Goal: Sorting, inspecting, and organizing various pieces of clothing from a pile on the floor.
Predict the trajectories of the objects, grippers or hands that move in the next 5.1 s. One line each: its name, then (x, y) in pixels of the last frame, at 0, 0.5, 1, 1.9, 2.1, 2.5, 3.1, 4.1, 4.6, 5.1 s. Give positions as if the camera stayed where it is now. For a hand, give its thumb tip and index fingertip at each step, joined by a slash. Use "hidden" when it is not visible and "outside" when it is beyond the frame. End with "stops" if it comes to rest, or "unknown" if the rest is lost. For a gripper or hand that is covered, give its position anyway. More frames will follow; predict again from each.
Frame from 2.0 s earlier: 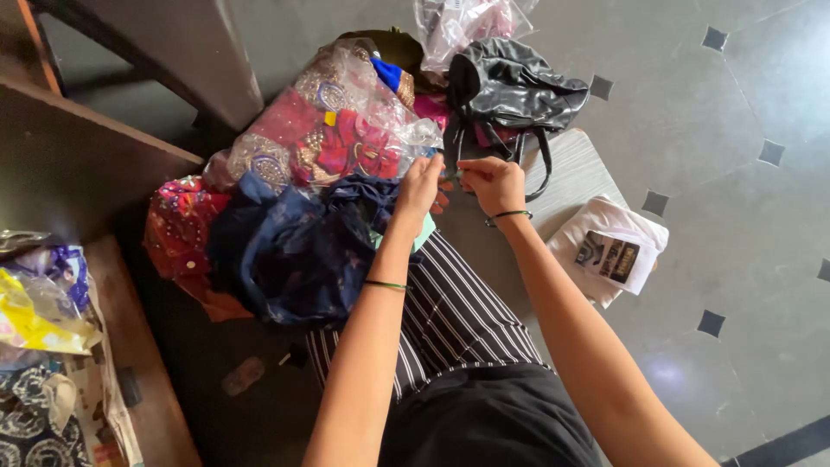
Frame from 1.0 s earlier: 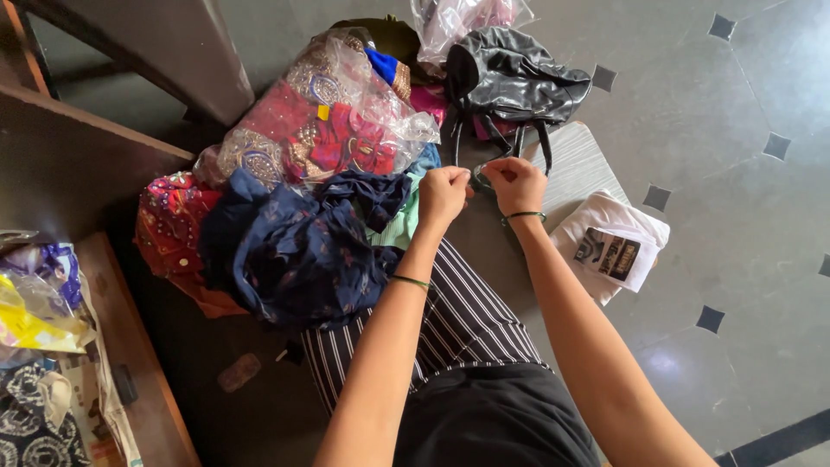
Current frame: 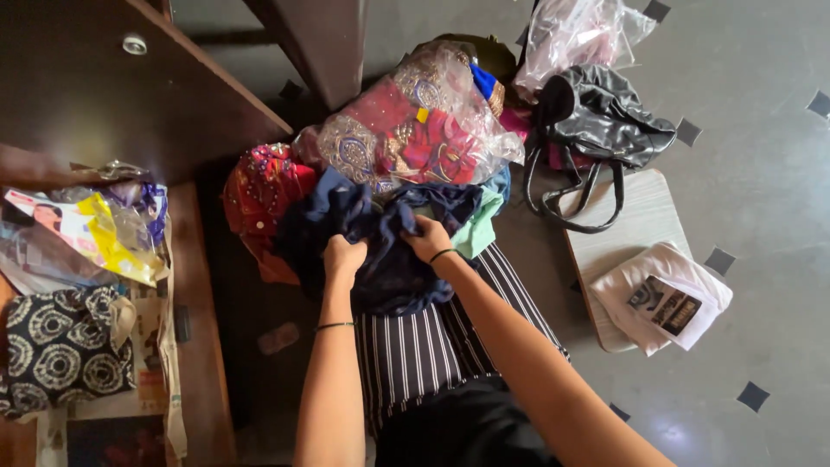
navy blue patterned garment: (376, 240) (368, 107) (376, 144) (392, 167) (405, 179) (413, 192) (406, 190) (386, 183) (386, 185) (363, 161)
mint green garment: (477, 227) (447, 211) (459, 108) stops
left hand: (371, 239)/(350, 247) (307, 132)/(312, 109) (338, 153)/(307, 134) (325, 143)/(322, 142) (380, 147)/(382, 138) (422, 139)/(410, 141) (353, 124)/(344, 130) (460, 263)/(446, 242) (362, 141)/(373, 141) (431, 177)/(402, 161)
right hand: (401, 234)/(405, 225) (428, 91)/(423, 66) (445, 153)/(443, 117) (462, 151)/(462, 149) (459, 164)/(463, 152) (451, 176)/(468, 143) (476, 169)/(480, 162) (453, 194)/(459, 186) (442, 189)/(434, 180) (418, 146)/(423, 152)

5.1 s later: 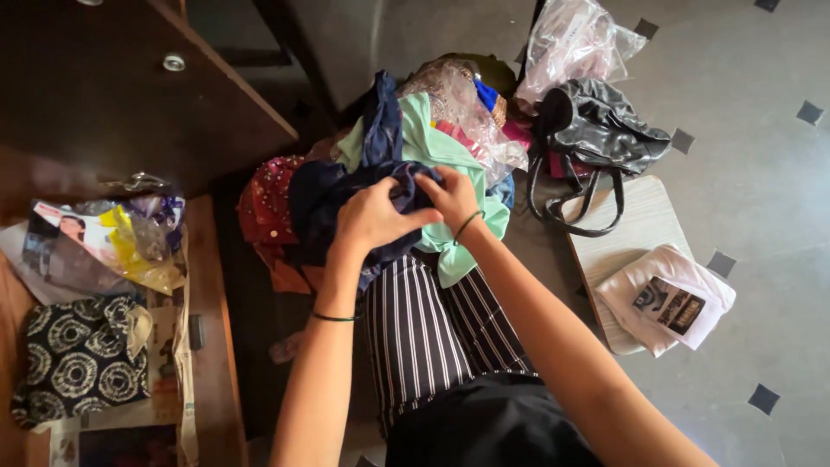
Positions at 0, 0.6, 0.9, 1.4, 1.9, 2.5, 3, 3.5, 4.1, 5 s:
navy blue patterned garment: (363, 195) (397, 192) (400, 200) (378, 176) (414, 175) (432, 173) (381, 171) (390, 160) (396, 181) (385, 183)
left hand: (428, 205)/(402, 193) (376, 165)/(373, 151) (397, 181)/(390, 178) (417, 200)/(419, 174) (466, 231)/(472, 215) (396, 150)/(390, 161) (280, 185)/(275, 191) (398, 192)/(390, 193) (355, 188)/(358, 182) (409, 187)/(414, 180)
right hand: (418, 179)/(423, 184) (446, 174)/(440, 172) (441, 166)/(445, 166) (411, 204)/(405, 200) (413, 187)/(405, 181) (435, 164)/(419, 159) (461, 158)/(440, 153) (446, 171)/(434, 144) (450, 164)/(444, 157) (450, 167)/(448, 170)

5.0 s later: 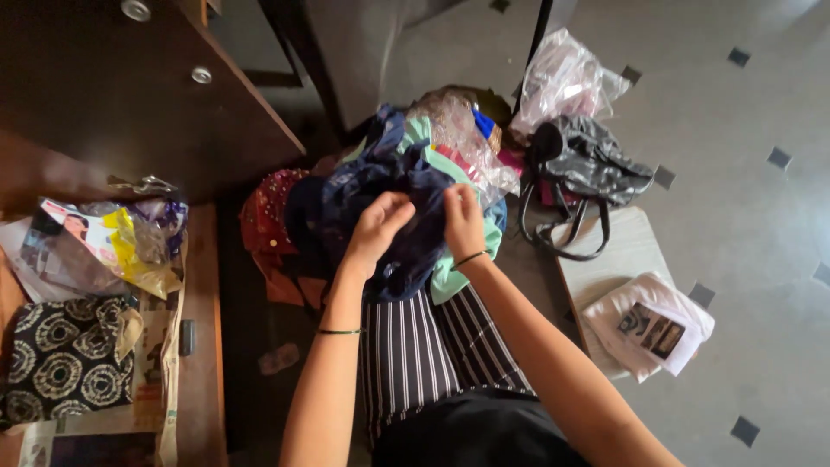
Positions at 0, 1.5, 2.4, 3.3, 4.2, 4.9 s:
navy blue patterned garment: (383, 201) (399, 222) (418, 236) (479, 225) (641, 214) outside
left hand: (405, 205)/(409, 201) (324, 171)/(321, 188) (410, 177)/(421, 179) (494, 176)/(492, 170) (693, 121)/(677, 112) (738, 47)/(704, 42)
right hand: (443, 192)/(442, 196) (464, 187)/(467, 177) (452, 190)/(455, 188) (528, 182)/(524, 177) (695, 189)/(691, 182) outside

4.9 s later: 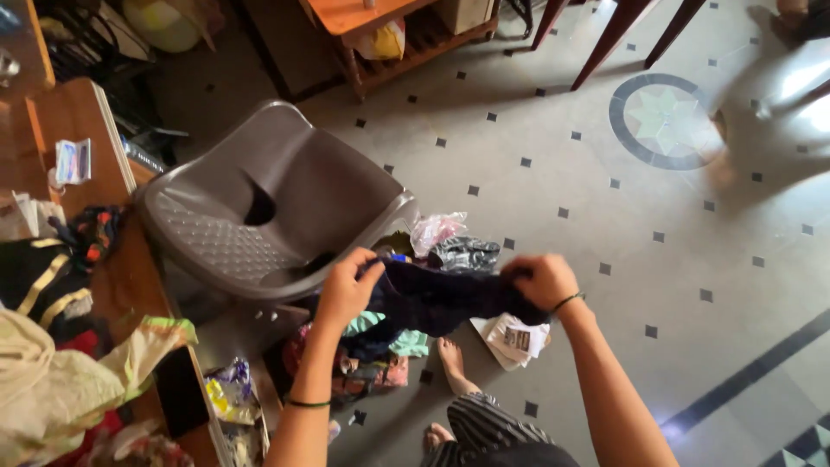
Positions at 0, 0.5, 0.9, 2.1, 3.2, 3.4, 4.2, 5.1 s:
navy blue patterned garment: (441, 298) (462, 306) (447, 303) (378, 320) (309, 435) (311, 432) outside (396, 439)
left hand: (385, 270)/(378, 262) (398, 275)/(390, 267) (391, 290)/(382, 298) (343, 324)/(333, 306) outside outside outside outside/(393, 466)
right hand: (509, 276)/(506, 257) (525, 250)/(531, 247) (498, 254)/(511, 261) (410, 299)/(396, 284) (342, 303)/(312, 316) (315, 296)/(279, 313) (356, 403)/(346, 423) (371, 417)/(385, 437)

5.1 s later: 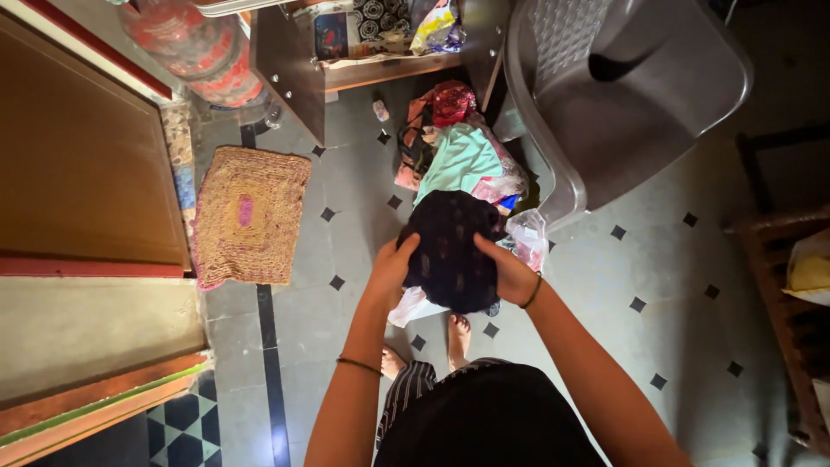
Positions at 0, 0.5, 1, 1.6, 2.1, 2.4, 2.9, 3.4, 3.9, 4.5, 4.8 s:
navy blue patterned garment: (451, 249) (451, 248) (454, 253) (449, 249) (420, 253) (424, 244) (417, 258) (436, 251) (461, 267) (462, 282) (456, 282)
left hand: (417, 237)/(427, 241) (437, 231)/(438, 229) (440, 203)/(447, 213) (450, 243)/(436, 196) (420, 229)/(421, 214) (425, 222)/(427, 207) (426, 230)/(419, 218) (438, 240)/(446, 220) (457, 327)/(480, 304) (474, 337)/(466, 321) (475, 237)/(445, 216)
right hand: (478, 235)/(452, 240) (475, 220)/(476, 212) (481, 256)/(475, 231) (464, 241)/(449, 224) (454, 262)/(466, 242) (443, 254)/(453, 248) (458, 253)/(456, 234) (478, 251)/(472, 257) (460, 257)/(458, 248) (459, 273)/(468, 251) (469, 283)/(482, 254)

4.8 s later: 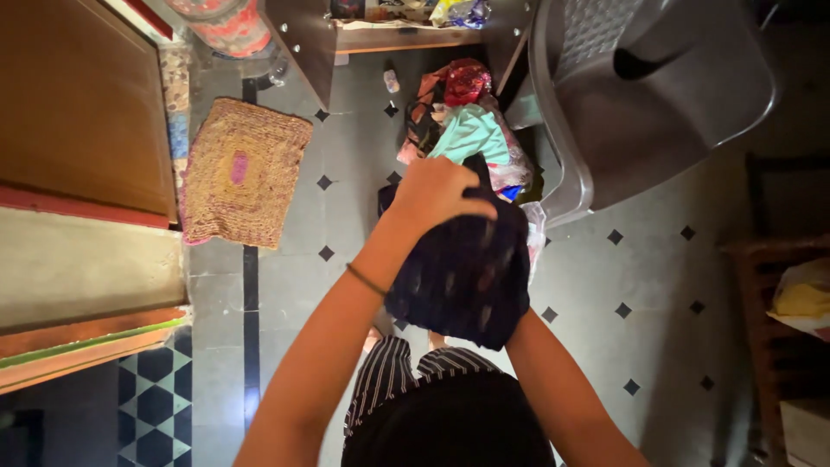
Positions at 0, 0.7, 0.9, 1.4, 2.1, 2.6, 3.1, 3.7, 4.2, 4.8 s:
navy blue patterned garment: (460, 266) (455, 257) (471, 267) (437, 272) (462, 243) (461, 268) (462, 218) (467, 217) (435, 223) (474, 226)
left hand: (492, 223)/(462, 197) (408, 221)/(442, 216) (408, 225)/(439, 219) (410, 234)/(429, 219) (380, 245)/(394, 235) (478, 275)/(471, 218) (424, 200)/(423, 195) (427, 232)/(408, 225) (398, 224)/(416, 215) (453, 226)/(438, 219)
right hand: (472, 267)/(487, 239) (419, 248)/(440, 202) (407, 238)/(426, 187) (439, 234)/(436, 210) (507, 221)/(495, 216) (486, 230)/(473, 226) (517, 237)/(515, 228) (488, 236)/(493, 221) (498, 241)/(506, 225) (464, 239)/(476, 220)

